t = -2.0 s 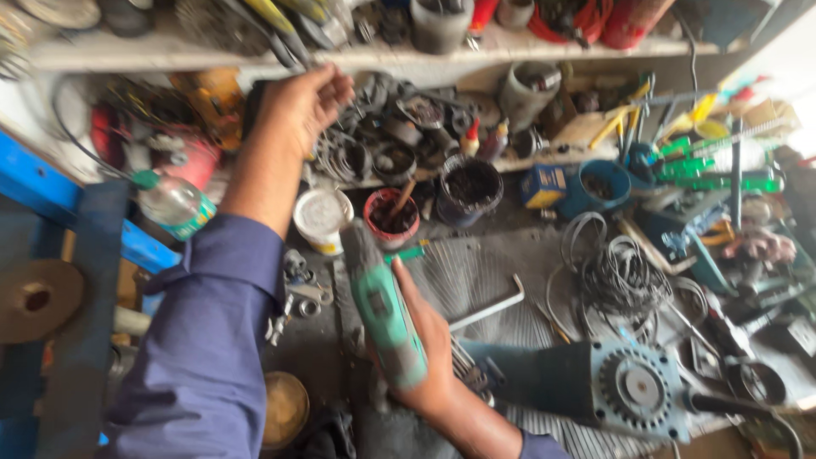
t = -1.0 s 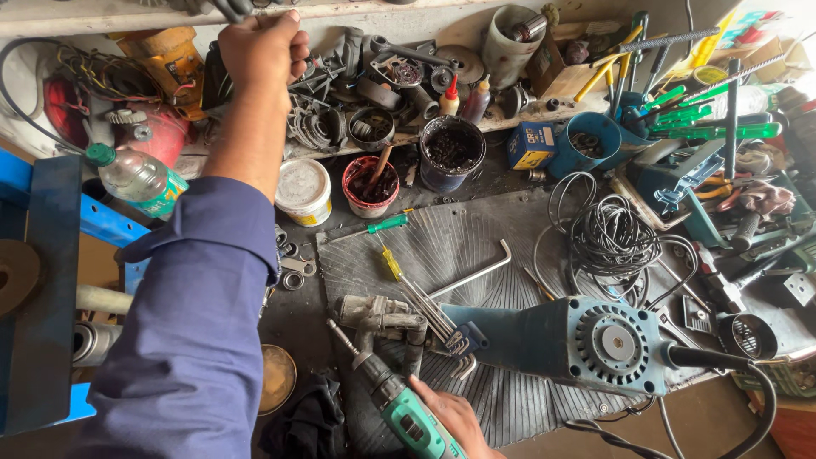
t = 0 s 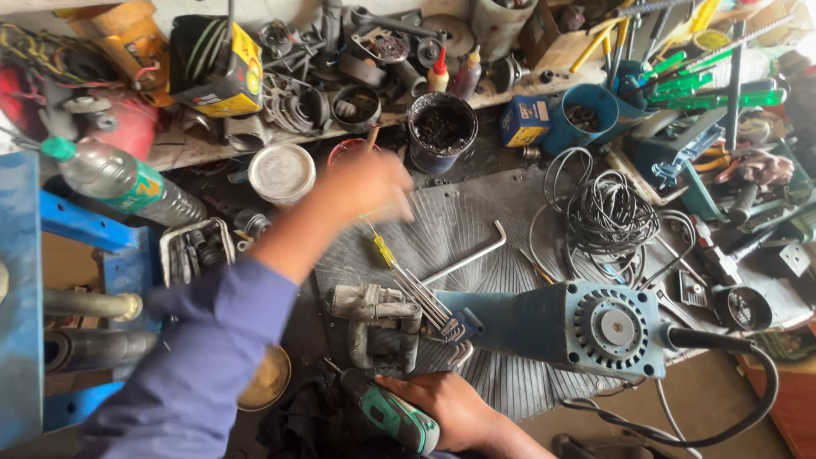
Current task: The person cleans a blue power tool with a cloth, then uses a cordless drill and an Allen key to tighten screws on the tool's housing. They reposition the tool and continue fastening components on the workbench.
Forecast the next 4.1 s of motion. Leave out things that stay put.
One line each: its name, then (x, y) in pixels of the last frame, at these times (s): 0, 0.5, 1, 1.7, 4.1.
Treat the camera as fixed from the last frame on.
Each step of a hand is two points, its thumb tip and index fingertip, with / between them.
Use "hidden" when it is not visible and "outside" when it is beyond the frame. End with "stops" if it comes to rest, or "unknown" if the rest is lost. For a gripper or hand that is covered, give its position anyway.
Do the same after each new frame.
green cordless drill: (389, 413) (381, 395) (385, 386) (386, 400) (751, 264)
hex key set in blue holder: (442, 316) (460, 267) (270, 39) (262, 33) hidden
left hand: (390, 207)/(389, 193) (419, 250)/(426, 251) (285, 71)/(277, 70) (287, 79)/(259, 51) unknown
right hand: (409, 437)/(378, 373) (408, 394)/(383, 364) (414, 384)/(388, 363) (407, 402)/(385, 365) (718, 292)/(756, 257)

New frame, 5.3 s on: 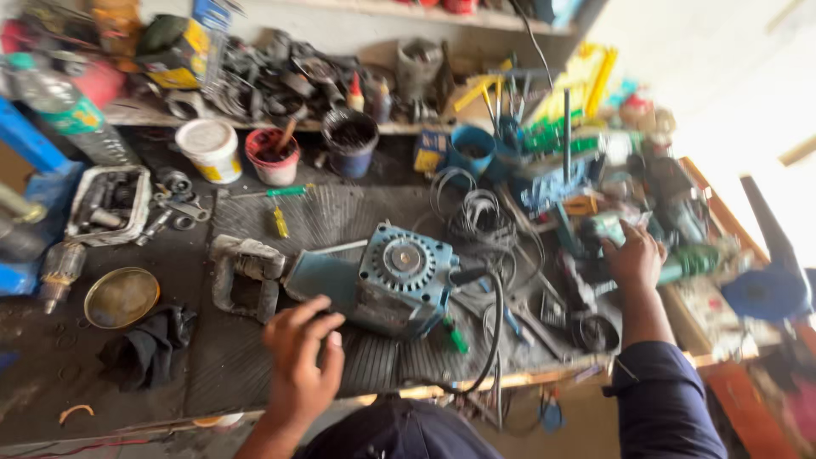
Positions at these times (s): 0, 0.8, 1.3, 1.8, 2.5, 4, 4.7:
large blue demolition hammer: (363, 283) (363, 283) (363, 283) (363, 283) (363, 278) (363, 311) (366, 294)
left hand: (339, 337)/(341, 320) outside outside unknown
right hand: (600, 239)/(621, 211) (543, 128)/(549, 115) outside outside (524, 276)/(513, 257) (454, 321)/(437, 314) (437, 295)/(426, 275)

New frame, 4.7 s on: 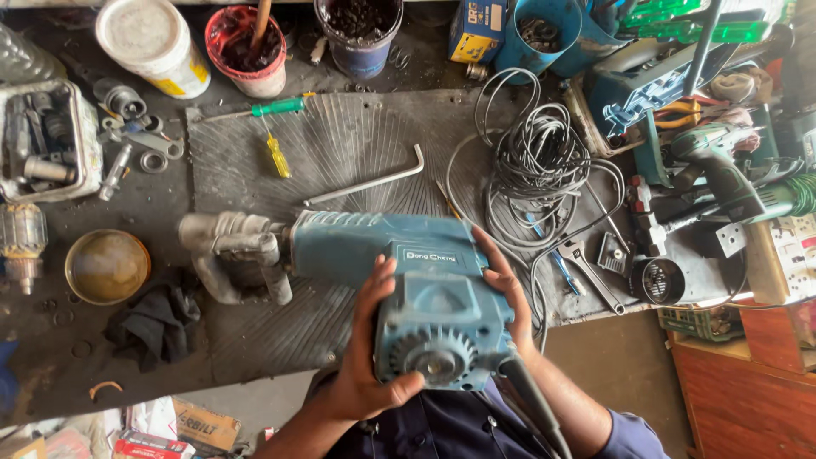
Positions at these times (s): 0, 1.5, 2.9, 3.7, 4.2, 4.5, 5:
large blue demolition hammer: (402, 280) (408, 286) (408, 286) (413, 279) (398, 282) (392, 276) (385, 273)
large silver Allen key: (367, 185) (367, 185) (392, 376) (414, 418) (391, 426) (308, 396) (381, 412)
left hand: (420, 371)/(389, 280) (415, 320)/(414, 307) (378, 419)/(372, 419) (436, 409)/(421, 404) (414, 383)/(395, 383) (462, 391)/(436, 393) (361, 371)/(343, 378)
right hand: (493, 276)/(472, 231) (456, 426)/(446, 407) (423, 361)/(406, 365) (401, 392)/(390, 334) (392, 401)/(386, 353) (396, 391)/(390, 329) (406, 399)/(382, 342)

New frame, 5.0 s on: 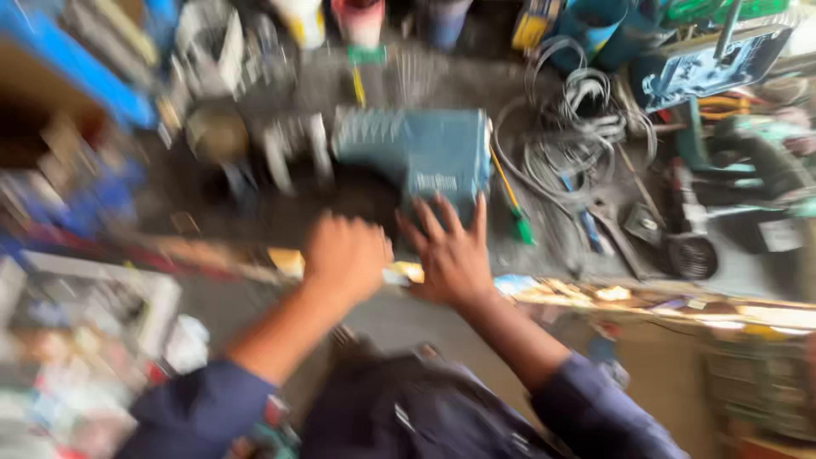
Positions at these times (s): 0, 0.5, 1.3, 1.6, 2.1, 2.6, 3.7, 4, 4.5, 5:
large blue demolition hammer: (421, 153) (422, 154) (425, 150) (428, 135) (435, 147) (446, 139) (455, 136) stops
large silver Allen key: (393, 275) (372, 254) (394, 266) (414, 239) (427, 254) (454, 249) (462, 244) (470, 240) (506, 221) (506, 221)
steel hammer with black and blue taped handle: (727, 210) (727, 210) (727, 210) (727, 210) (727, 210) (727, 210) (754, 187) (785, 197) (682, 220) (378, 239)
left hand: (384, 230)/(369, 237) (499, 326)/(485, 313) (382, 265)/(373, 259) (411, 247)/(404, 245) (415, 261)/(415, 257) (431, 254)/(428, 252) (441, 204)/(419, 216) (449, 198)/(430, 207) (568, 249)/(615, 190) (311, 285)/(306, 240)
right hand: (416, 285)/(407, 216) (403, 276)/(407, 209) (403, 272)/(417, 201) (422, 260)/(428, 188) (435, 252)/(445, 203) (466, 270)/(477, 214) (766, 202)/(782, 198) outside (745, 203)/(697, 182) (503, 226)/(499, 197)

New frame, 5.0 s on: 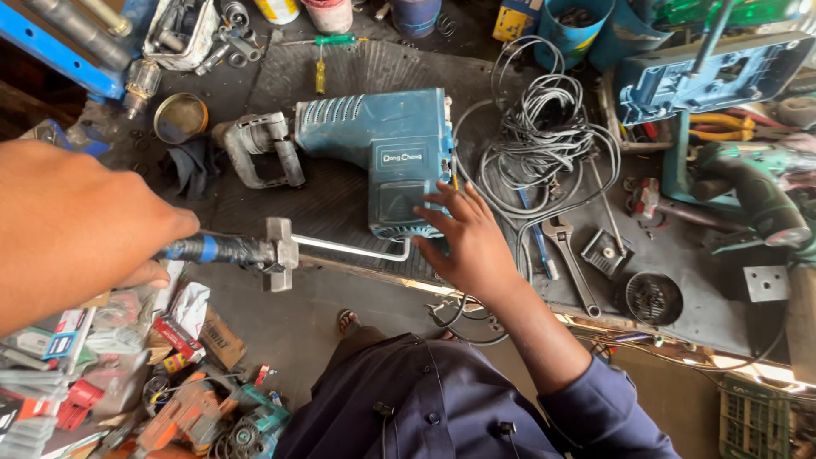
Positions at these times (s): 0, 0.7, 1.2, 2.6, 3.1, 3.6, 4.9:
large blue demolition hammer: (383, 138) (381, 136) (383, 140) (371, 143) (384, 155) (386, 161) (383, 167)
steel hammer with black and blue taped handle: (229, 250) (238, 229) (308, 247) (250, 277) (252, 292) (266, 312) hidden
left hand: (154, 289)/(169, 241) (156, 244)/(196, 210) (237, 262)/(254, 249) (171, 303)/(177, 264) (164, 308)/(180, 271) (176, 315)/(176, 292) unknown
right hand: (417, 241)/(417, 210) (382, 248)/(380, 231) (388, 146)/(447, 97) (382, 111)/(419, 77) (311, 109)/(342, 109) (304, 138)/(353, 129) (317, 155)/(358, 130)

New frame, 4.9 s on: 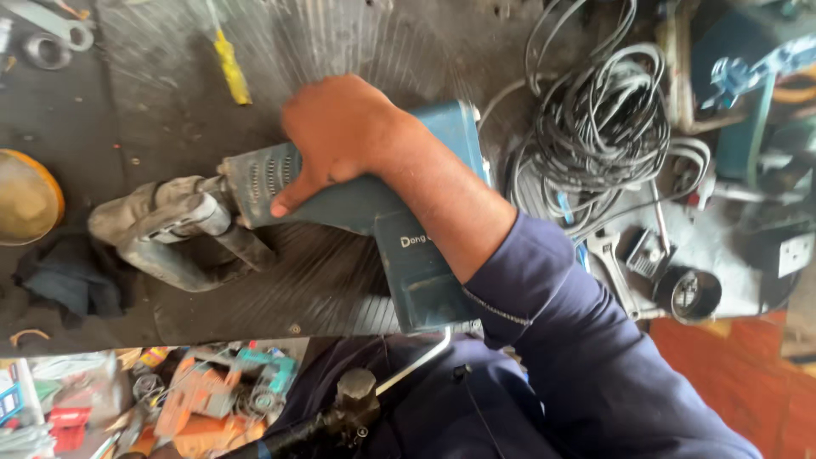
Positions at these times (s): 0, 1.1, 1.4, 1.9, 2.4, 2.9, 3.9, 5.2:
large silver Allen key: (411, 367) (411, 367) (411, 367) (411, 367) (392, 333) (372, 340) hidden (397, 348)
steel hammer with black and blue taped handle: hidden hidden (269, 404) (292, 385) (300, 341) (306, 333) (700, 237) (743, 261)
right hand: (289, 217)/(330, 147) (291, 209)/(309, 149) (289, 209)/(295, 145) (465, 324)/(474, 313) (444, 295)/(434, 292) (454, 294)/(437, 295) (403, 309)/(392, 283) (444, 283)/(432, 293)

